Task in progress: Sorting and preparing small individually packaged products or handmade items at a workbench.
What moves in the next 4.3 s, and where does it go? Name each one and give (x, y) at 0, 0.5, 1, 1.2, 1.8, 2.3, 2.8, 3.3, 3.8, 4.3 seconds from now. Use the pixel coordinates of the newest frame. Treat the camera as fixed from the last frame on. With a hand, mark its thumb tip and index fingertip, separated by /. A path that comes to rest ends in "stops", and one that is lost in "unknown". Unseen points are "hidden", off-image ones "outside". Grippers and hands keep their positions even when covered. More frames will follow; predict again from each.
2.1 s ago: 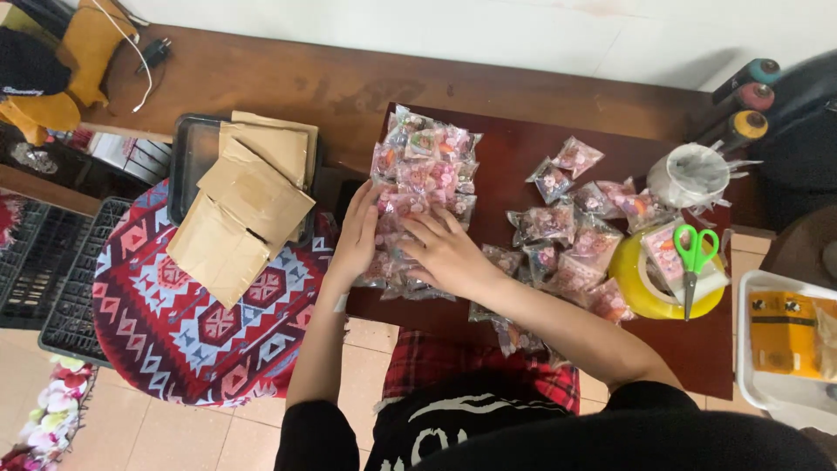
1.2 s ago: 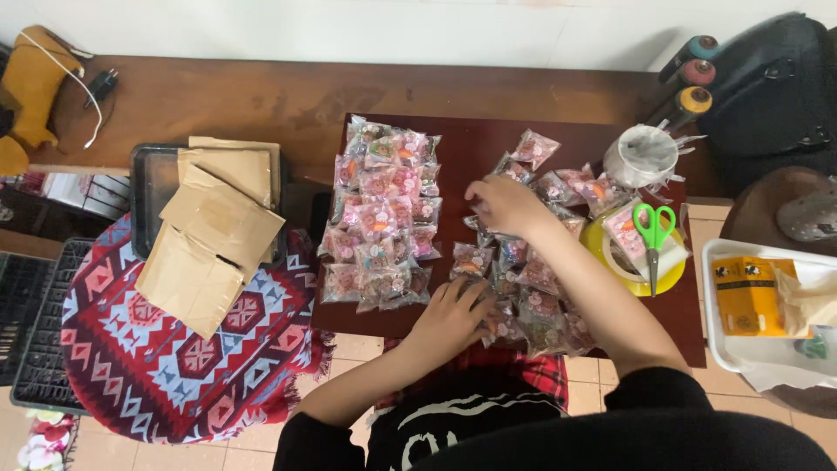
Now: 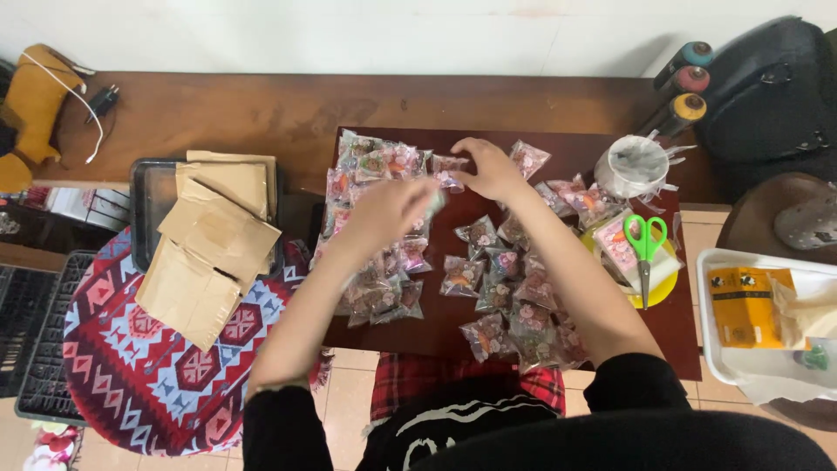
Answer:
dark charm packet: (480, 234) (468, 221) (453, 201) stops
dark packet with orange charm: (460, 276) (460, 276) (460, 276) (468, 270) (454, 276) (444, 242) (422, 215) (428, 202) hidden hidden
greenish charm packet: (430, 203) (430, 183) (429, 163) stops
dark charm packet: hidden hidden hidden hidden (495, 184) (484, 197) (445, 246) (454, 265) stops
left hand: (432, 196)/(436, 197) (428, 185)/(434, 153) (457, 325)/(466, 292) (454, 309)/(460, 285) (431, 265)/(431, 256) (425, 223)/(442, 216) (411, 214)/(425, 200) (415, 205)/(426, 193) (418, 236)/(421, 227) (458, 315)/(457, 295)
right hand: (453, 176)/(454, 154) (468, 236)/(465, 211) (458, 210)/(466, 191) (463, 228)/(460, 205) (495, 206)/(501, 175) (491, 214)/(490, 188) (453, 266)/(449, 243) (462, 281)/(452, 251) (454, 249)/(448, 225) (489, 271)/(490, 235)

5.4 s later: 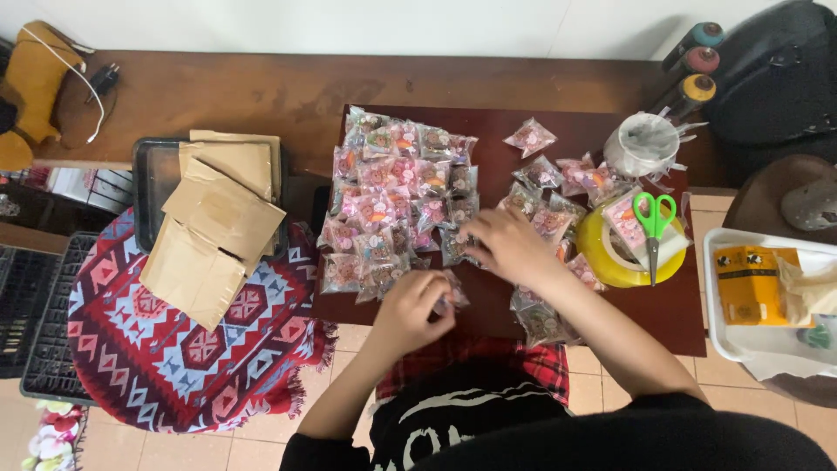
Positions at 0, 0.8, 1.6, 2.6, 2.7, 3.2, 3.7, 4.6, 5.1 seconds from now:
pink charm packet: (530, 137) (530, 137) (530, 137) (530, 137) (530, 137) (510, 143) (410, 180) hidden hidden
pink charm packet: hidden (494, 240) (442, 244) stops
green charm packet: (519, 203) (519, 203) (519, 203) (519, 203) (519, 203) (519, 203) (519, 203) (501, 215) (455, 210)
left hand: (449, 308)/(448, 296) (439, 289)/(430, 265) (466, 271)/(461, 252) (381, 230)/(385, 204) (376, 218)/(382, 190) (391, 225)/(396, 197) (354, 159)/(349, 119) (405, 210)/(414, 199) (412, 213)/(414, 183)
right hand: (461, 249)/(461, 228) (503, 257)/(482, 229) (538, 238)/(545, 208) (409, 177)/(416, 144) (408, 174)/(412, 140) (498, 151)/(507, 117) (412, 205)/(422, 204) (502, 236)/(498, 197) (463, 225)/(449, 203)

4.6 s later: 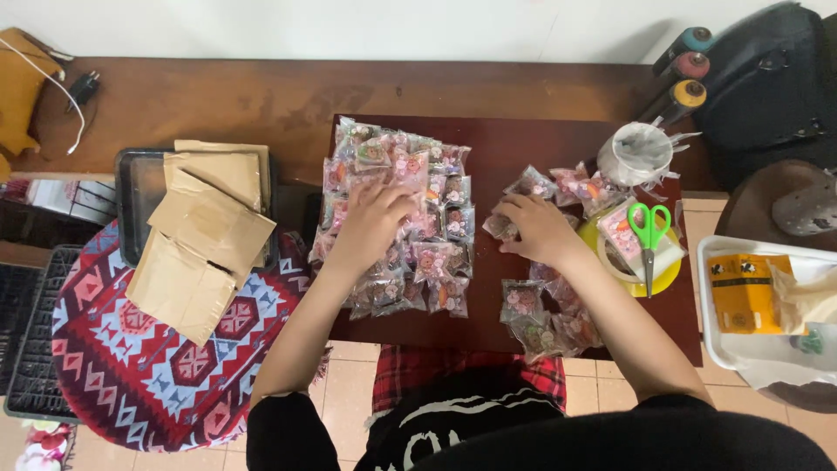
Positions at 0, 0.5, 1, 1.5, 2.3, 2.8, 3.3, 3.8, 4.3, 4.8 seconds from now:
green charm packet: (502, 225) (457, 224) (418, 249) (411, 243) (405, 231) stops
dark charm packet: (532, 186) (532, 186) (517, 192) (494, 210) hidden hidden hidden hidden hidden hidden
pink flower charm packet: (522, 301) (522, 301) (522, 301) (522, 301) (522, 301) (513, 289) (448, 159) (453, 160) (461, 163) (465, 165)
olive charm packet: (536, 336) (536, 336) (536, 336) (536, 336) (536, 336) (530, 331) (503, 200) (481, 160) (489, 157) (489, 157)
purple charm packet: hidden hidden hidden hidden hidden (542, 261) (542, 261) (542, 261) (539, 264) (514, 267)
left hand: (405, 222)/(414, 210) (413, 226)/(414, 196) (420, 272)/(413, 233) (411, 265)/(409, 222) (421, 284)/(418, 251) (504, 304)/(507, 267) (442, 175)/(442, 149) (442, 174)/(450, 146) (452, 177)/(456, 147) (436, 200)/(437, 173)
right hand: (503, 246)/(498, 207) (464, 237)/(450, 216) (506, 202)/(508, 182) (496, 219)/(486, 199) (503, 264)/(499, 239) (536, 347)/(534, 321) (505, 212)/(511, 191) (483, 181)/(488, 153) (534, 274)/(525, 245) (514, 281)/(505, 243)

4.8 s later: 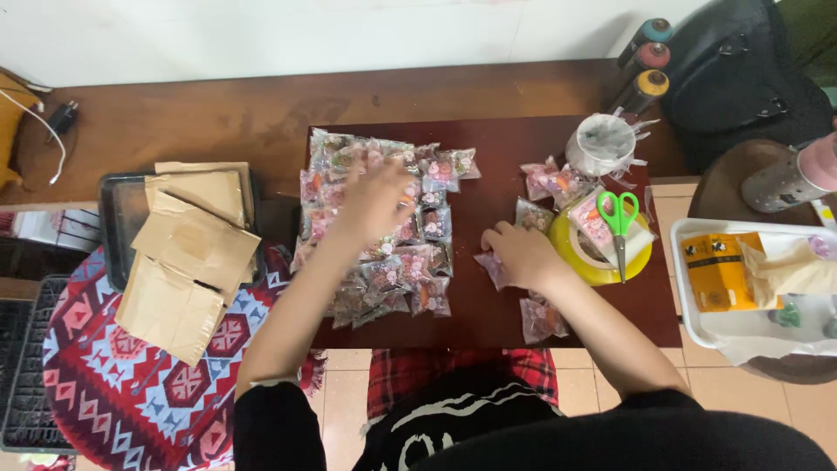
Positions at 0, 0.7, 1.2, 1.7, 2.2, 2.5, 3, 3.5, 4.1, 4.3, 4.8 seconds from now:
purple charm packet: (494, 267) (466, 198) (472, 194) stops
pink packet with orange charm: (540, 280) (540, 280) (522, 267) (506, 257) (473, 237) (469, 230) (478, 229) stops
pink packet with orange charm: (543, 319) (548, 317) (499, 282) (462, 246) (447, 196) (445, 190) stops
dark olive charm packet: (532, 216) (532, 216) (532, 216) (532, 216) (532, 216) (532, 216) (485, 204) (462, 237) (458, 228) stops
pink charm packet: (539, 178) (539, 178) (539, 178) (539, 178) (539, 178) (539, 178) (539, 178) (533, 186) (495, 204) (486, 229) (476, 262)
left hand: (414, 206)/(414, 180) (536, 357)/(548, 311) (490, 305)/(493, 284) (456, 250)/(461, 236) (446, 216)/(450, 186) (444, 209)/(443, 184) (423, 227)/(421, 202) (460, 266)/(463, 232) (449, 243)/(452, 215) stops
right hand: (498, 281)/(486, 244) (468, 218)/(470, 191) (521, 261)/(514, 233) (503, 274)/(493, 252) (475, 258)/(476, 229) (471, 258)/(471, 220) (505, 221)/(493, 199) (512, 191)/(514, 163) (508, 221)/(487, 194) (503, 249)/(482, 223) (476, 290)/(456, 274)

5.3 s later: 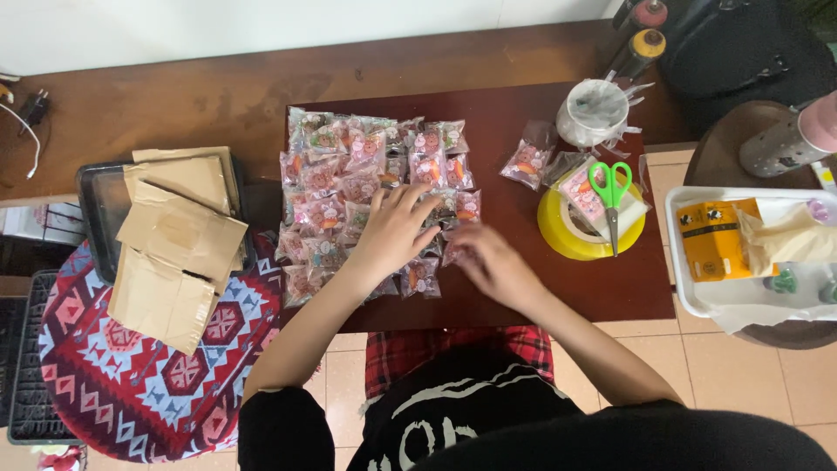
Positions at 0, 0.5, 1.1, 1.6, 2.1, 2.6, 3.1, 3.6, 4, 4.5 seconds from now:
pink packet with orange charm: (527, 161) (522, 163) (517, 164) (504, 193) (483, 214) (466, 243) (462, 247) (462, 242) (460, 223) (459, 227)
left hand: (438, 229)/(434, 198) (450, 242)/(449, 212) (462, 230)/(460, 201) (489, 205)/(485, 192) (470, 222)/(463, 220) (448, 247)/(443, 237) (448, 243)/(449, 231) (445, 237)/(446, 229) (445, 236)/(444, 241) (451, 247)/(435, 248)
right hand: (455, 270)/(453, 247) (524, 159)/(524, 135) (519, 165)/(532, 118) (515, 193)/(525, 160) (509, 220)/(511, 188) (494, 232)/(484, 218) (483, 240)/(477, 229) (485, 237)/(485, 234) (491, 228)/(490, 226) (488, 235)/(498, 211)

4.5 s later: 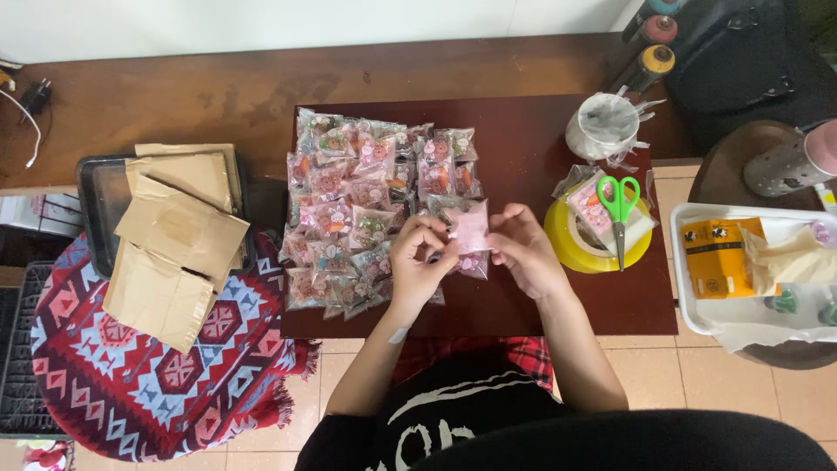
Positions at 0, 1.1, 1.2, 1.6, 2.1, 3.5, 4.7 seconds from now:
pink packet with orange charm: (467, 229) (479, 248) (478, 252) (475, 248) (470, 288) (447, 248) (447, 248)
left hand: (458, 248)/(442, 249) (459, 264)/(463, 237) (456, 266)/(462, 240) (463, 267)/(463, 234) (454, 309)/(467, 292) (589, 249)/(590, 225) (620, 157)/(618, 132)
right hand: (495, 238)/(506, 214) (498, 252)/(496, 239) (498, 257)/(491, 241) (493, 249)/(486, 233) (498, 276)/(497, 259) (681, 214)/(689, 204) (643, 139)/(644, 113)

